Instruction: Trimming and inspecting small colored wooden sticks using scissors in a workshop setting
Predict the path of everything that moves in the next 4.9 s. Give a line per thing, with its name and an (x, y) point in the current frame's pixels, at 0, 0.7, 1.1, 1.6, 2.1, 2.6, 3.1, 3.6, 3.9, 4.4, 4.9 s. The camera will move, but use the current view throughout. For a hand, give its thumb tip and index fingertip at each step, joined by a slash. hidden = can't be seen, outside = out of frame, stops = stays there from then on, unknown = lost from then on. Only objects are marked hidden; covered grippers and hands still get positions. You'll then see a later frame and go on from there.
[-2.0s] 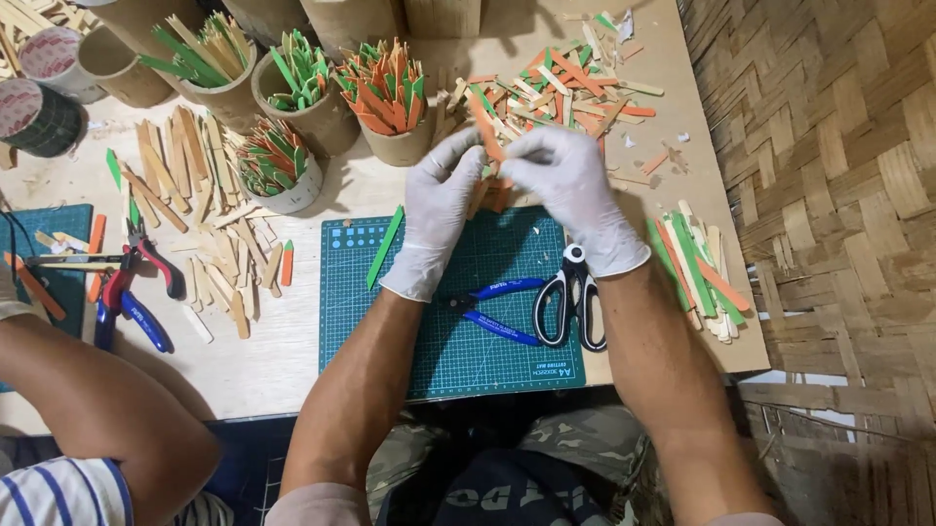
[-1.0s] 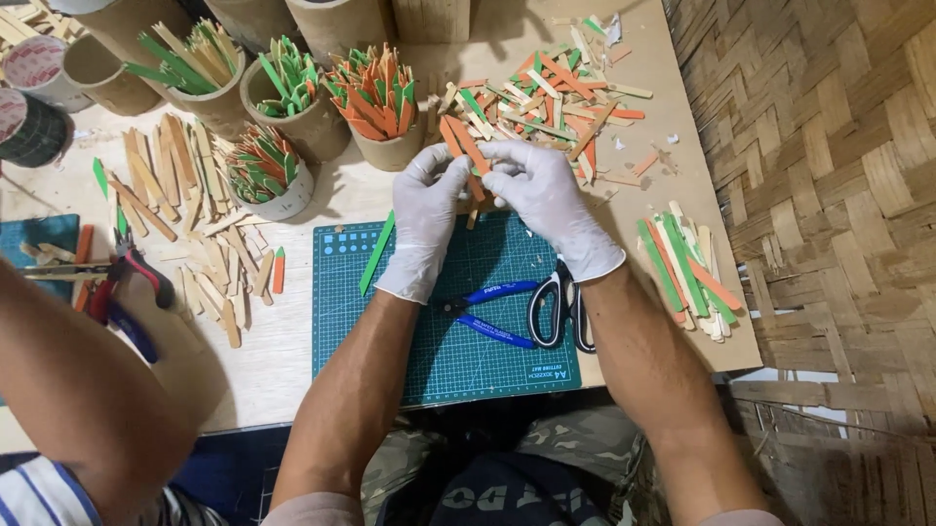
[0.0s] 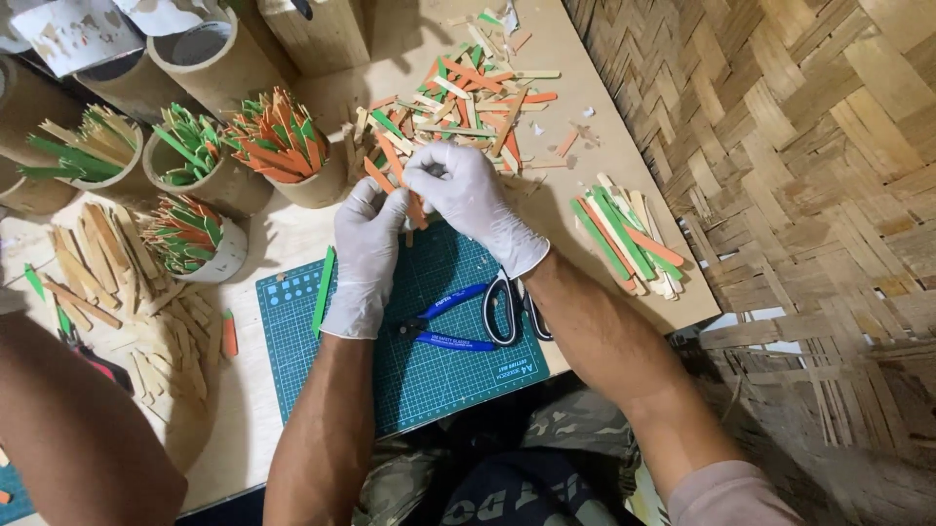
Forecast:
short orange pointed stick: (379, 177) (351, 177) (339, 180) (337, 190) (336, 186) (340, 192) (350, 192) stops
short orange pointed stick: (393, 162) (364, 158) (346, 159) hidden hidden hidden hidden hidden hidden hidden hidden
tan wooden stick: hidden (501, 99) (400, 117) (372, 153) (371, 163) (360, 164) (351, 152) (350, 166) hidden hidden hidden
long orange stick: hidden hidden hidden hidden hidden hidden hidden hidden (447, 161) (435, 127) (398, 156)
left hand: (409, 186)/(406, 179) (381, 179)/(380, 180) (363, 183)/(367, 180) (373, 172)/(371, 168) (378, 173)/(377, 172) (374, 176)/(376, 192) (365, 178)/(375, 176) (369, 180)/(376, 180) (385, 180)/(388, 181) (406, 181)/(398, 173) (401, 178)/(390, 170)
right hand: (409, 175)/(407, 171) (506, 126)/(506, 117) (414, 166)/(420, 139) (395, 192)/(394, 173) (397, 208)/(389, 198) (386, 196)/(388, 193) (488, 94)/(485, 102) (478, 121)/(481, 110) (456, 141)/(461, 134) (431, 172)/(432, 151) (408, 192)/(407, 181)

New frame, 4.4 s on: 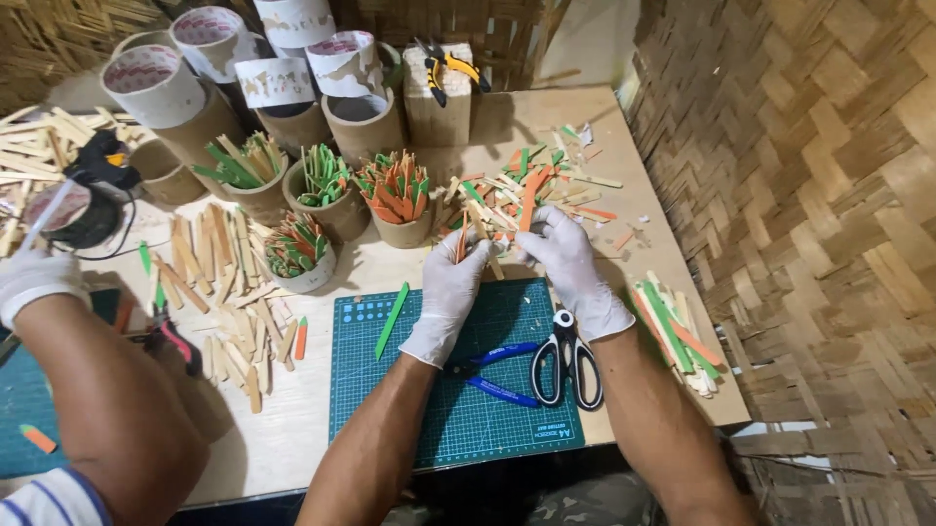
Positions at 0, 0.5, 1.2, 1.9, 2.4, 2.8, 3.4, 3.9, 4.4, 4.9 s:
short orange pointed stick: (459, 245) (454, 242) (464, 247) (472, 271) (450, 237) (442, 237) (447, 244) (475, 257) stops
tan wooden stick: hidden hidden hidden (488, 236) (487, 225) (473, 237) (468, 228) hidden hidden hidden
long orange stick: (528, 205) (496, 220) (509, 208) hidden hidden hidden hidden hidden hidden hidden
left hand: (501, 241)/(495, 233) (493, 238)/(484, 230) (458, 225)/(482, 213) (454, 201)/(501, 230) (481, 231)/(483, 248) (482, 229)/(473, 245) (479, 233)/(467, 248) (492, 254)/(489, 245) (484, 257)/(483, 260) (485, 252)/(480, 259)
right hand: (516, 239)/(519, 223) (497, 250)/(496, 241) (503, 241)/(512, 236) (484, 264)/(495, 259) (490, 256)/(505, 230) (501, 246)/(489, 242) (491, 255)/(488, 242) (505, 263)/(506, 234) stops

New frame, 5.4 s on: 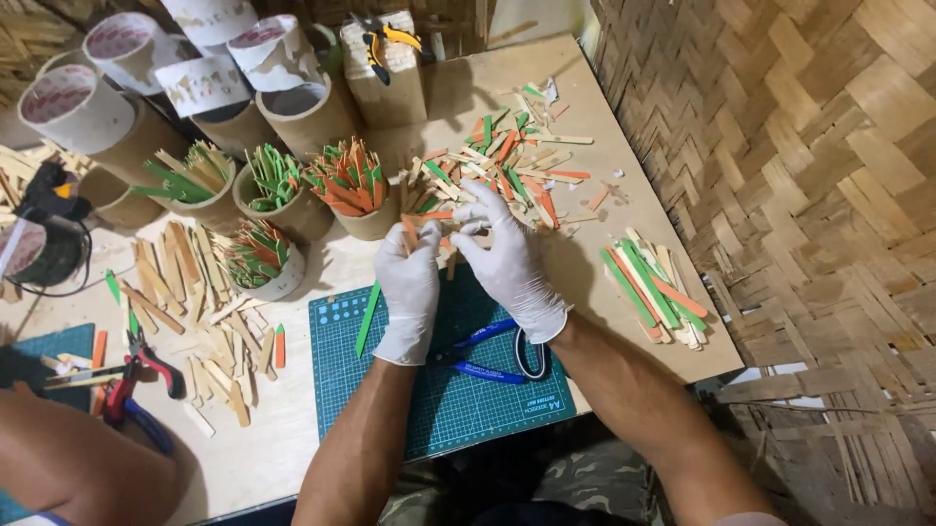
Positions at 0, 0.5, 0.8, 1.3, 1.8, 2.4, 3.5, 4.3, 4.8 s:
short orange pointed stick: (409, 235) (436, 243) (438, 243) (419, 233) (413, 238) (410, 238) (389, 229) (443, 246) (446, 225)
short orange pointed stick: hidden hidden hidden hidden hidden hidden (395, 223) (452, 234) hidden
left hand: (435, 219)/(432, 237) (453, 228)/(445, 240) (451, 232)/(447, 242) (435, 230)/(431, 243) (441, 221)/(436, 238) (433, 228)/(432, 239) (418, 218)/(423, 219) (481, 245)/(474, 246) (449, 236)/(455, 232)
right hand: (454, 237)/(462, 182) (464, 234)/(462, 201) (471, 237)/(467, 208) (460, 244)/(442, 216) (450, 237)/(449, 224) (440, 241)/(444, 242) (448, 235)/(445, 229) (473, 212)/(476, 205) (518, 177)/(522, 156)

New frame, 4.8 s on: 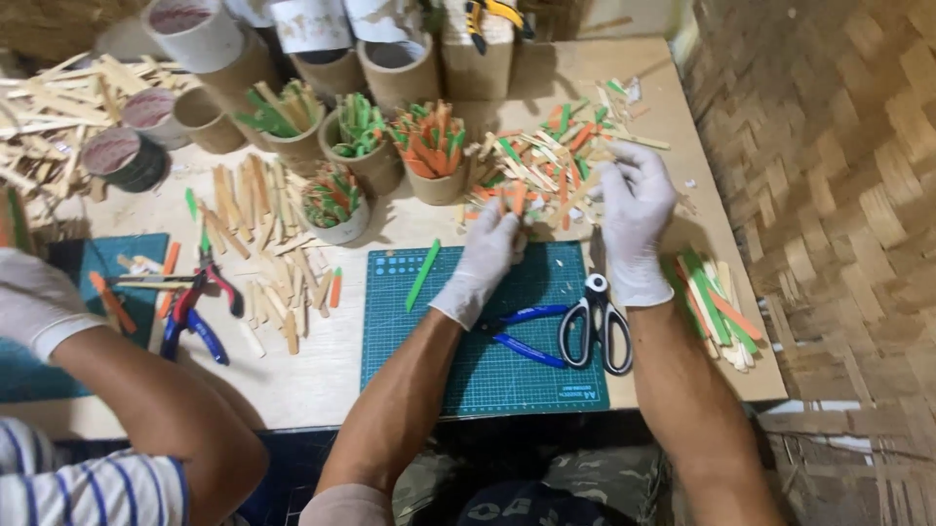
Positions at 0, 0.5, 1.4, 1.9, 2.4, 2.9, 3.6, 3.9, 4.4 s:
short orange pointed stick: (516, 200) (513, 204) (507, 211) (476, 187) (496, 196) (498, 199) (523, 219) stops
left hand: (518, 212)/(524, 209) (518, 207)/(518, 222) (540, 218)/(539, 204) (492, 201)/(492, 204) (526, 202)/(526, 184) (530, 199)/(523, 209) (560, 227)/(541, 231) (546, 232)/(540, 228) (541, 232)/(538, 226)
right hand: (605, 163)/(613, 143) (581, 141)/(590, 132) (557, 177)/(560, 167) (638, 133)/(627, 130) (635, 162)/(625, 161) (539, 211)/(531, 206) (545, 203)/(559, 188) (541, 210)/(558, 170) (539, 217)/(548, 178)

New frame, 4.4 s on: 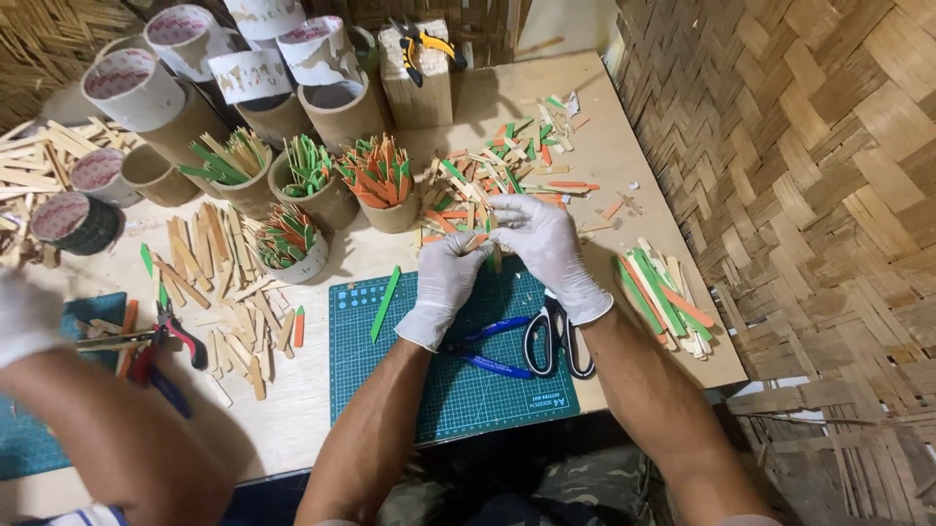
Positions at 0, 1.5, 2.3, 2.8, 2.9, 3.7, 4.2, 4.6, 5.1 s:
short orange pointed stick: (474, 241) (468, 216) (442, 223) (446, 228) (446, 229) (450, 234) (432, 215) hidden hidden
green wooden stick: hidden (516, 194) (512, 222) (498, 242) (495, 239) (489, 243) (554, 203) (515, 187) (509, 167)
left hand: (495, 248)/(492, 243) (491, 238)/(481, 228) (475, 225)/(475, 230) (463, 236)/(465, 240) (469, 234)/(470, 247) (468, 235)/(468, 246) (446, 228)/(456, 212) (442, 223)/(445, 209) (448, 226)/(459, 222)
right hand: (487, 235)/(491, 196) (502, 213)/(502, 222) (484, 224)/(481, 221) (481, 237)/(474, 220) (489, 242)/(479, 216) (487, 249)/(474, 220) (525, 206)/(531, 199) (497, 204)/(512, 190) (529, 157)/(536, 155)

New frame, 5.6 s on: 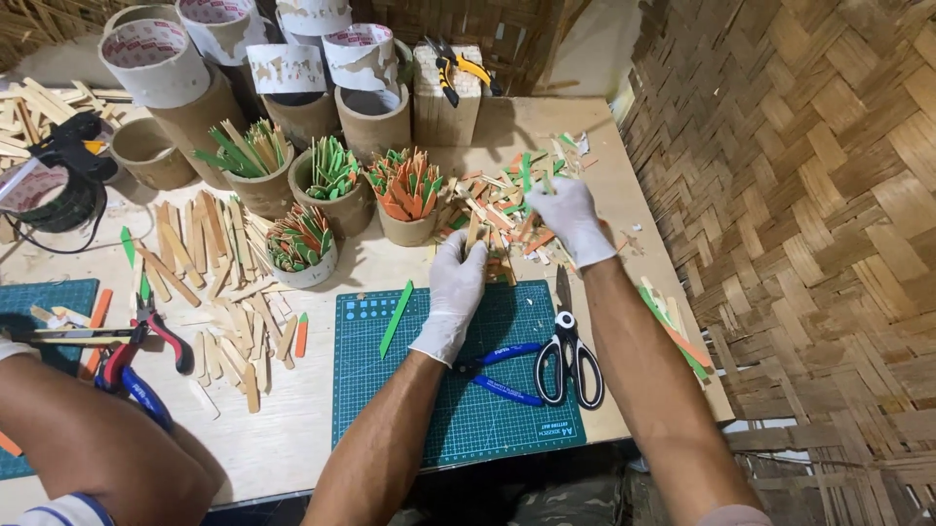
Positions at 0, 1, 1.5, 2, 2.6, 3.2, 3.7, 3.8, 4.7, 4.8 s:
tan wooden stick: (472, 232) (457, 234) (460, 237) (476, 244) (465, 241) (467, 222) (482, 222) (476, 217) (527, 233) (524, 237)
green wooden stick: (526, 175) hidden hidden hidden hidden hidden hidden hidden (555, 247) (553, 251)
pale wooden stick: (548, 175) (493, 228) (483, 233) (490, 239) (481, 233) (510, 205) (509, 205) (504, 207) (498, 239) (505, 238)
left hand: (491, 245)/(494, 238) (493, 229)/(488, 233) (492, 230)/(490, 252) (503, 238)/(500, 245) (491, 235)/(493, 235) (482, 241)/(479, 214) (491, 241)/(492, 227) (489, 235)/(490, 240) (515, 254)/(503, 237) (520, 255)/(518, 250)
right hand: (526, 199)/(530, 200) (524, 246)/(528, 239) (510, 252)/(513, 246) (512, 251)/(513, 246) (511, 255)/(522, 246) (520, 233)/(525, 236) (519, 235)/(527, 225) (515, 239)/(524, 233) (523, 247)/(531, 253) (519, 251)/(528, 254)

